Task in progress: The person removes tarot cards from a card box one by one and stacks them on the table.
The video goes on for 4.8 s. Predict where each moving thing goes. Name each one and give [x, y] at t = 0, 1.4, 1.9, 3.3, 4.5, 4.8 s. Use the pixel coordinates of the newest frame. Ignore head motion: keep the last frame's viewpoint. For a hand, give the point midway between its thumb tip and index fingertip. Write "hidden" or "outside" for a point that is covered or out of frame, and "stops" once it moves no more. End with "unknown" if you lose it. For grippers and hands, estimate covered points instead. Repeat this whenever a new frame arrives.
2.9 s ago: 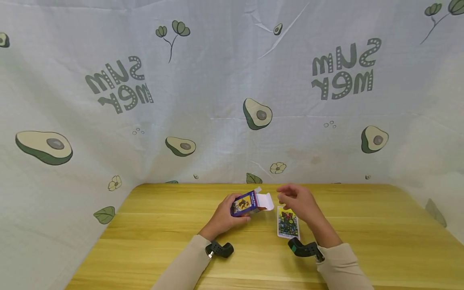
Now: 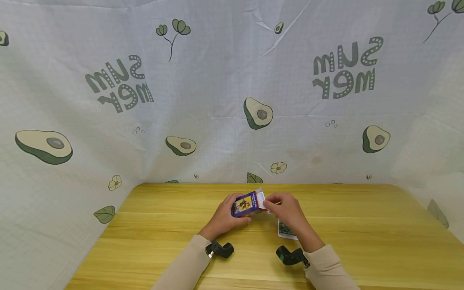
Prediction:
white tarot card with yellow coin: [261, 199] [265, 198] [267, 198] [273, 197] [278, 194] [281, 194]
right hand: [273, 203] [282, 198] [287, 197] [297, 196] [304, 193] [307, 192]

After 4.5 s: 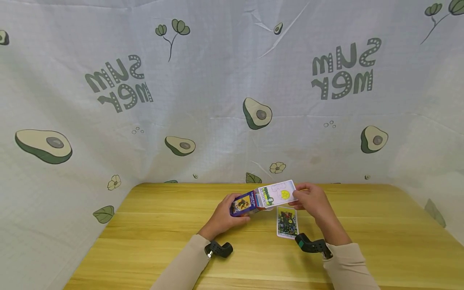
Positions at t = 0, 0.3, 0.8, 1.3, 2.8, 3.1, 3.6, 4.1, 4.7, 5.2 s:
white tarot card with yellow coin: [277, 193] [280, 193] [287, 192] [291, 196] [292, 204] [290, 207] [291, 209] [291, 213] stops
right hand: [303, 192] [306, 192] [311, 191] [314, 192] [310, 195] [309, 197] [308, 198] [308, 202] [305, 204] [302, 204]

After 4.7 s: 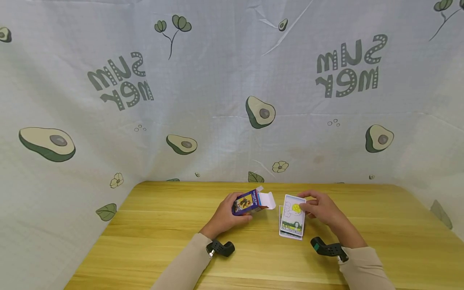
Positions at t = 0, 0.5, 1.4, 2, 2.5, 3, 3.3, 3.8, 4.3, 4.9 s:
right hand: [309, 204] [306, 204] [306, 206] [305, 207] [305, 208] [305, 210] stops

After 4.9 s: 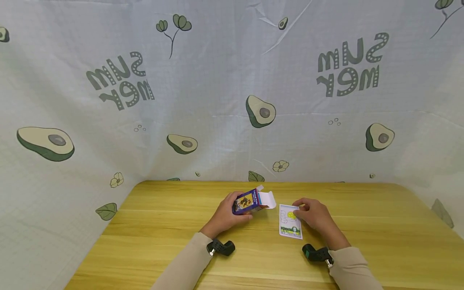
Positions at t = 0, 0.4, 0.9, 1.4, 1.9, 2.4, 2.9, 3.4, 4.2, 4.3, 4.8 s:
right hand: [304, 212] [304, 211] [305, 211] [305, 209] [305, 208] [303, 206] [296, 203] [290, 199] [277, 197] [276, 198] [274, 200]

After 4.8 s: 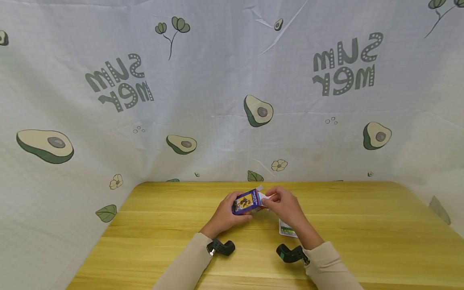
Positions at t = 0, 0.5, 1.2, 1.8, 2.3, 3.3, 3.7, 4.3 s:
blue tarot card with robed figure: hidden hidden [261, 196] [264, 196] [266, 196] [271, 195] [274, 194] [278, 194]
right hand: [274, 199] [272, 201] [272, 201] [277, 198] [282, 196] [293, 192] [297, 192] [303, 193]

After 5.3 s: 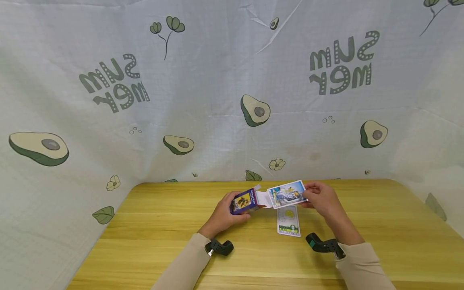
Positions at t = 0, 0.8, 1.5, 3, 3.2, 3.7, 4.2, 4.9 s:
blue tarot card with robed figure: [286, 194] [291, 200] [295, 204] [289, 215] stops
right hand: [313, 192] [312, 191] [313, 192] [303, 202] [303, 203] [304, 203] [304, 205] [302, 207]

